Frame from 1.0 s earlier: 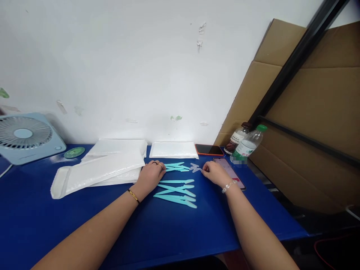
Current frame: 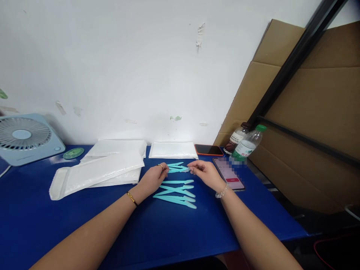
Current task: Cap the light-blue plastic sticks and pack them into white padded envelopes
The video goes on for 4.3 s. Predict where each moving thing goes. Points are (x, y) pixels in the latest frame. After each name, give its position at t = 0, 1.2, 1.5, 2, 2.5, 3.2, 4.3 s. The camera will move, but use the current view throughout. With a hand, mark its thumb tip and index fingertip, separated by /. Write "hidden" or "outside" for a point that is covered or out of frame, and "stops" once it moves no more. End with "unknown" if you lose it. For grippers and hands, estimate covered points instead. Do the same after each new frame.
light-blue plastic stick: hidden hidden hidden hidden (169, 163) (169, 163) (172, 173)
right hand: (192, 168)/(188, 166) (195, 171)/(194, 173) (195, 169)/(190, 169) (190, 175)/(186, 175) (195, 168)/(194, 171) (195, 168)/(194, 167) (195, 169)/(194, 170)

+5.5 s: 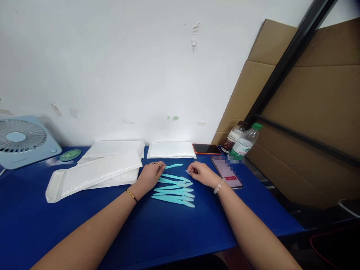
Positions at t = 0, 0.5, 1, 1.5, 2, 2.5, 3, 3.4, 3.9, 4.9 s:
white padded envelope: (94, 175) (94, 175) (94, 175) (94, 175) (94, 172) (113, 152) (147, 171) (153, 165) (164, 185) (167, 177)
bunch of light-blue plastic sticks: (175, 191) (175, 191) (176, 185) (174, 188) (183, 166) (191, 171) (193, 171) (202, 169) (207, 174) (194, 176)
left hand: (165, 166)/(165, 170) (167, 168)/(168, 171) (172, 194)/(172, 180) (171, 193)/(170, 188) (123, 180)/(118, 150) (113, 133)/(120, 134) (142, 151)/(151, 153) (146, 160)/(154, 163) (161, 196)/(167, 159) (158, 182)/(166, 159)
right hand: (191, 174)/(189, 173) (186, 168)/(184, 169) (180, 199)/(176, 177) (180, 192)/(176, 186) (182, 177)/(182, 175) (184, 183)/(188, 180) (198, 180)/(196, 175) (198, 182)/(198, 177) (207, 186)/(211, 184) (200, 189)/(199, 184)

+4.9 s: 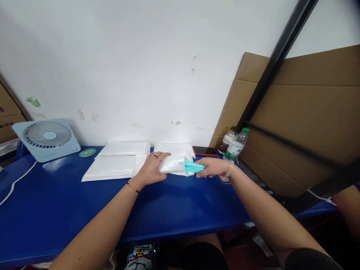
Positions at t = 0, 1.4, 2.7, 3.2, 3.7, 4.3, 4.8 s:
white padded envelope: (173, 164) (160, 171) (119, 162) (118, 152) (126, 139) (134, 140) (134, 140)
white padded envelope: (174, 149) (174, 149) (174, 149) (174, 149) (174, 149) (172, 159) (173, 163)
stack of white padded envelopes: (112, 167) (112, 167) (112, 167) (115, 161) (124, 146) (129, 151) (129, 151)
left hand: (164, 173)/(171, 155) (167, 168)/(173, 153) (105, 157)/(93, 151) (102, 149)/(100, 150) unknown
right hand: (198, 178)/(198, 175) (181, 158)/(174, 147) (145, 162)/(151, 162) (145, 153)/(149, 154) (152, 143)/(154, 141) (186, 161)/(179, 155) (189, 172)/(184, 153)

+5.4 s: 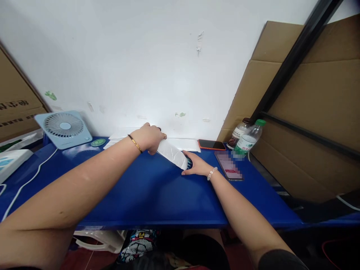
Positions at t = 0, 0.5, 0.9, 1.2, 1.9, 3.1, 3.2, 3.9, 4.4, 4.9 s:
white padded envelope: (172, 153) (152, 147) (142, 150) (135, 152) (133, 158) (127, 157) stops
bunch of light-blue plastic sticks: (189, 163) (179, 164) (170, 166) (165, 173) (164, 167) stops
left hand: (151, 151)/(166, 141) (138, 140)/(145, 130) unknown
right hand: (183, 176)/(182, 151) (179, 169)/(177, 158) (179, 169)/(174, 161) (178, 175)/(171, 167) (198, 178)/(199, 175) (187, 161)/(187, 162) (185, 164)/(185, 163) (186, 160)/(187, 161) (194, 159)/(194, 160) (184, 165)/(185, 165)

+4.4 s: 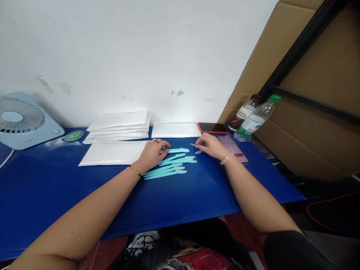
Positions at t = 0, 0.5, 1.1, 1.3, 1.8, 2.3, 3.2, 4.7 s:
left hand: (169, 149)/(169, 148) (172, 158)/(169, 159) (174, 152)/(171, 153) (176, 156)/(172, 154) (170, 152)/(169, 154) (177, 163)/(173, 162) (174, 165)/(170, 166) (172, 170)/(169, 172)
right hand: (197, 146)/(197, 147) (188, 155)/(188, 154) (195, 148)/(197, 149) (192, 158)/(192, 155) (196, 151)/(198, 151) (192, 162)/(193, 161) (188, 162)/(187, 164) (188, 161)/(188, 161)

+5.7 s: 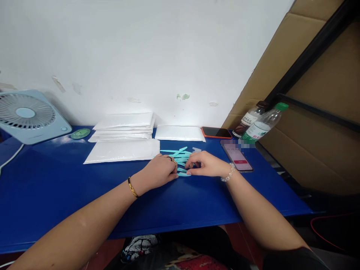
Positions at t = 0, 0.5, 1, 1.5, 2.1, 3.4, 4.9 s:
left hand: (177, 176)/(174, 175) (171, 149)/(169, 154) (172, 150)/(170, 155) (176, 157)/(175, 158) (172, 170)/(171, 169) (174, 166)/(171, 168) (171, 164)/(169, 166)
right hand: (188, 174)/(187, 171) (199, 147)/(195, 145) (195, 145)/(193, 146) (186, 152)/(187, 156) (199, 164)/(197, 163) (198, 166)/(198, 167) (197, 162)/(199, 163)

